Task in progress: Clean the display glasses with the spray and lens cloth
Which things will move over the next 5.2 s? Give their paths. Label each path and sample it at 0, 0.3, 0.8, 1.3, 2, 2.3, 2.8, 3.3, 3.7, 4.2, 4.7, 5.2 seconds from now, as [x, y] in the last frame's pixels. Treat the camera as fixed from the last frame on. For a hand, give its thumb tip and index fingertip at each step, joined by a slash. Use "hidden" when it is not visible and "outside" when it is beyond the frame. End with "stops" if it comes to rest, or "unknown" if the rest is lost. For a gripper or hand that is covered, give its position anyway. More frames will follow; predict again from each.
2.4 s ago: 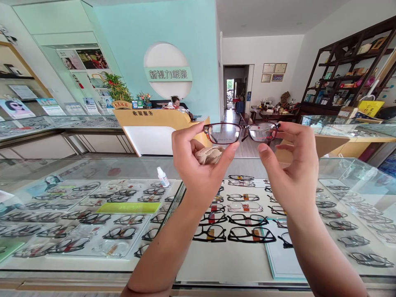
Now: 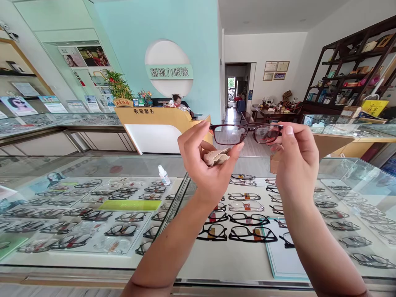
dark red framed glasses: [246, 133] [248, 133] [248, 132] [249, 132] [242, 136] [239, 139] [244, 134] [238, 143] [234, 144] [238, 155] [240, 176] [241, 177]
beige lens cloth: [216, 157] [217, 158] [214, 155] [216, 154] [214, 153] [213, 156] [226, 175] [231, 190] [232, 197] [230, 202] [204, 187] [205, 187]
left hand: [240, 146]/[209, 124] [241, 145]/[212, 124] [240, 144]/[210, 122] [239, 142]/[212, 119] [242, 145]/[209, 126] [243, 147]/[204, 132] [231, 131]/[220, 137] [245, 139]/[239, 151] [244, 137]/[242, 159] [239, 157]/[243, 176] [200, 152]/[211, 163] [202, 154]/[211, 163]
right hand: [289, 128]/[278, 129] [286, 127]/[279, 132] [289, 129]/[283, 132] [293, 126]/[285, 133] [286, 131]/[280, 135] [277, 131]/[274, 143] [265, 148]/[265, 144] [244, 160]/[241, 157] [241, 163]/[240, 161] [245, 169]/[240, 167] [246, 179]/[244, 181] [246, 187]/[244, 189]

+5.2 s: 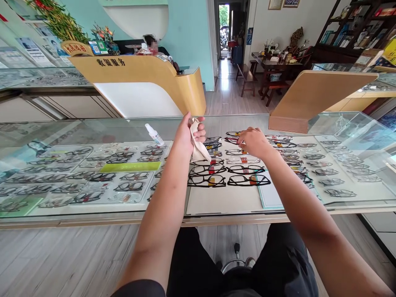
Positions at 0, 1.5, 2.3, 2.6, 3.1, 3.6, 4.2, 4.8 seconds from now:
clear pink framed glasses: [234, 141] [237, 141] [217, 113] [219, 115] [233, 125] [240, 129] stops
beige lens cloth: [199, 144] [200, 146] [209, 131] [209, 131] [196, 142] [216, 135] [209, 137] [213, 140]
left hand: [191, 107]/[203, 118] [199, 108]/[208, 121] [223, 122]/[221, 125] [221, 122]/[219, 123] [225, 135]/[229, 131] [224, 129]/[224, 126] [206, 113]/[203, 118] [225, 121]/[221, 120]
right hand: [241, 143]/[239, 146] [235, 142]/[238, 146] [230, 134]/[219, 119] [230, 135]/[219, 122] [237, 120]/[235, 128] [240, 128]/[240, 131] [243, 129]/[243, 130] [239, 129]/[241, 130]

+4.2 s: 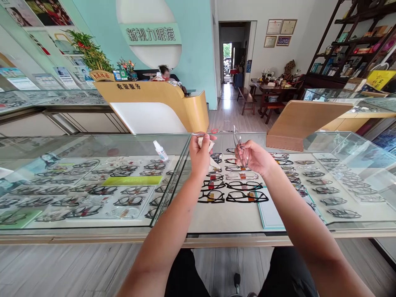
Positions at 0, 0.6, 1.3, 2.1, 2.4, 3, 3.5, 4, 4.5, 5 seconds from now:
clear pink framed glasses: [238, 147] [236, 146] [256, 128] [255, 129] [257, 129] [256, 128] [252, 131] [235, 142] [231, 145] [230, 147]
beige lens cloth: [210, 154] [214, 157] [214, 160] [183, 157] [182, 161] [179, 156] [214, 164] [210, 168] [209, 161] [212, 162]
small white spray bottle: [161, 151] [161, 151] [161, 151] [158, 149] [158, 149] [155, 136] [206, 141] [199, 145] [207, 147] [209, 146]
left hand: [209, 133]/[206, 137] [225, 140]/[221, 139] [222, 139]/[217, 142] [164, 139]/[156, 143] [163, 139]/[161, 145] [163, 131]/[164, 136] [214, 137]/[210, 138] [176, 126]/[201, 149] [203, 132]/[212, 148] [207, 133]/[213, 148]
right hand: [241, 147]/[241, 148] [238, 148]/[239, 148] [257, 129]/[256, 131] [258, 129]/[257, 133] [259, 129]/[258, 132] [258, 129]/[259, 132] [254, 132]/[256, 136] [236, 144]/[240, 146] [232, 148]/[235, 149] [230, 150]/[234, 151]

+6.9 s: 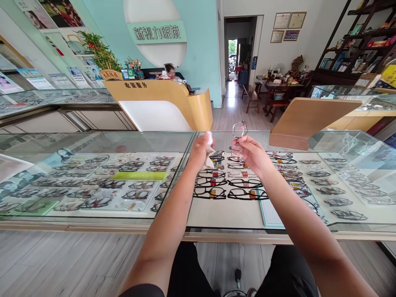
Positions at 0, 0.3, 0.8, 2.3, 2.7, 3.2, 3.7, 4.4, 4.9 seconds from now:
clear pink framed glasses: [238, 139] [245, 136] [245, 136] [238, 139] [248, 135] [252, 132] [252, 136] [249, 136] [245, 135]
beige lens cloth: [209, 158] [188, 157] [189, 149] [228, 160] [232, 155] [235, 151] [240, 159] [233, 156] [231, 159]
small white spray bottle: [209, 139] [174, 132] [188, 143] [191, 146] stops
left hand: [211, 134]/[212, 147] [183, 131]/[179, 133] [194, 144]/[189, 145] [227, 143]/[225, 139] [231, 143]/[233, 140] [231, 144]/[223, 134] [233, 149]/[227, 154] [228, 145]/[226, 143] [232, 144]/[224, 152]
right hand: [239, 140]/[241, 143] [246, 135]/[249, 138] [245, 136]/[248, 138] [241, 140]/[243, 143] [250, 134]/[252, 139] [253, 132]/[257, 137] [254, 138]/[256, 141] [249, 136]/[252, 140] [245, 136]/[248, 139]

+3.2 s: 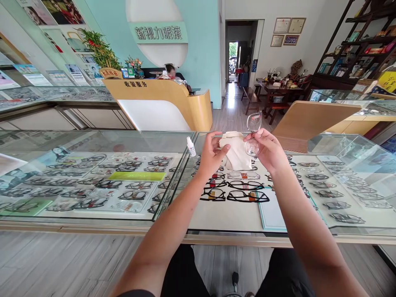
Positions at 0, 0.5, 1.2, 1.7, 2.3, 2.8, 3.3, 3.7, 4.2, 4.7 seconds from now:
clear pink framed glasses: [253, 134] [253, 138] [250, 137] [246, 137] [244, 141] [240, 140] [238, 141] [237, 142] [236, 141] [232, 141]
beige lens cloth: [236, 153] [240, 161] [233, 157] [231, 160] [234, 164] [231, 163] [234, 163] [234, 162] [236, 165] [232, 164]
left hand: [231, 145]/[223, 135] [233, 151]/[227, 156] [228, 146]/[226, 145] [233, 145]/[224, 153] [240, 153]/[228, 160] [238, 151]/[230, 145] [242, 158]/[241, 158] [241, 151]/[241, 156] [245, 159]/[242, 160] [235, 147]/[239, 149]
right hand: [255, 134]/[257, 139] [255, 140]/[257, 143] [250, 138]/[253, 142] [246, 137]/[248, 141] [240, 141]/[243, 146] [238, 143]/[241, 147] [240, 143]/[242, 146] [238, 144]/[238, 149] [239, 142]/[240, 149] [236, 142]/[228, 149]

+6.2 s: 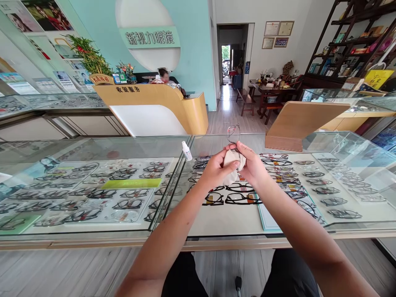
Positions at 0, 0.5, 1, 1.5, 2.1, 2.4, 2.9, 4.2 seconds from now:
clear pink framed glasses: [233, 144] [233, 143] [225, 144] [219, 148] [220, 150] [222, 150] [225, 153] [226, 154]
beige lens cloth: [233, 165] [232, 166] [218, 158] [212, 154] [217, 158] [217, 156] [220, 158] [223, 156]
left hand: [241, 161]/[240, 154] [230, 151]/[235, 157] [207, 138]/[215, 141] [197, 135]/[210, 135] [207, 141]/[213, 134] [215, 141]/[219, 143] [226, 151]/[226, 147] [223, 152]/[225, 147]
right hand: [237, 142]/[232, 148] [237, 142]/[232, 148] [229, 149]/[227, 156] [223, 155]/[223, 162] [221, 156]/[220, 163] [222, 154]/[220, 162] [226, 152]/[224, 161] [228, 152]/[227, 162]

